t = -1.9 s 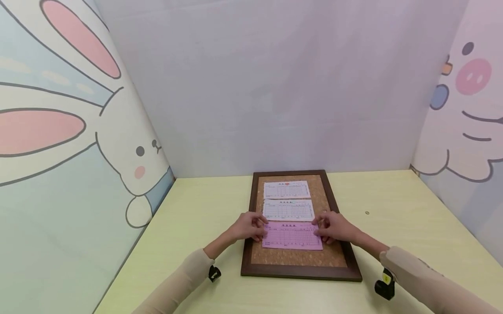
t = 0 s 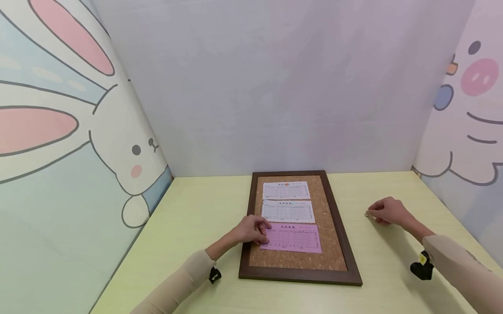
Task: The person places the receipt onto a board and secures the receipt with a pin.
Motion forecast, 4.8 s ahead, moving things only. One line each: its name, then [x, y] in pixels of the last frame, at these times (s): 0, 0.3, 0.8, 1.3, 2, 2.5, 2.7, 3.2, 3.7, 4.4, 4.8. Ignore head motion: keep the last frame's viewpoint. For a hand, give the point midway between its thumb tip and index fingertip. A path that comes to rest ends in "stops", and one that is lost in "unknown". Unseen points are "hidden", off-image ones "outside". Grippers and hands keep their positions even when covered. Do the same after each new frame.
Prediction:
small metal pin: [366, 215] [365, 214] [365, 214] [348, 212] hidden hidden hidden hidden hidden [303, 226] [290, 225]
right hand: [373, 216] [370, 217] [370, 218] [352, 217] [317, 243] [315, 246] [316, 245] [315, 245] [316, 245] [305, 231] [292, 230]

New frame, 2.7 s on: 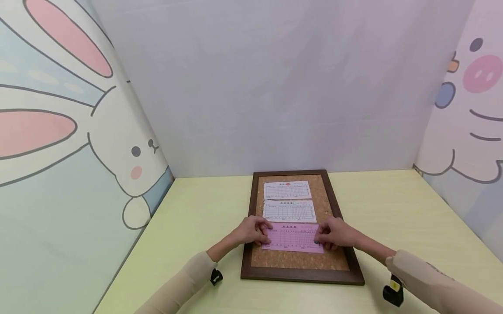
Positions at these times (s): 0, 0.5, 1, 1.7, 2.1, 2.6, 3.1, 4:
small metal pin: hidden hidden hidden [305, 226] [292, 226] stops
right hand: [318, 245] [317, 246] [319, 245] [306, 231] [294, 230] stops

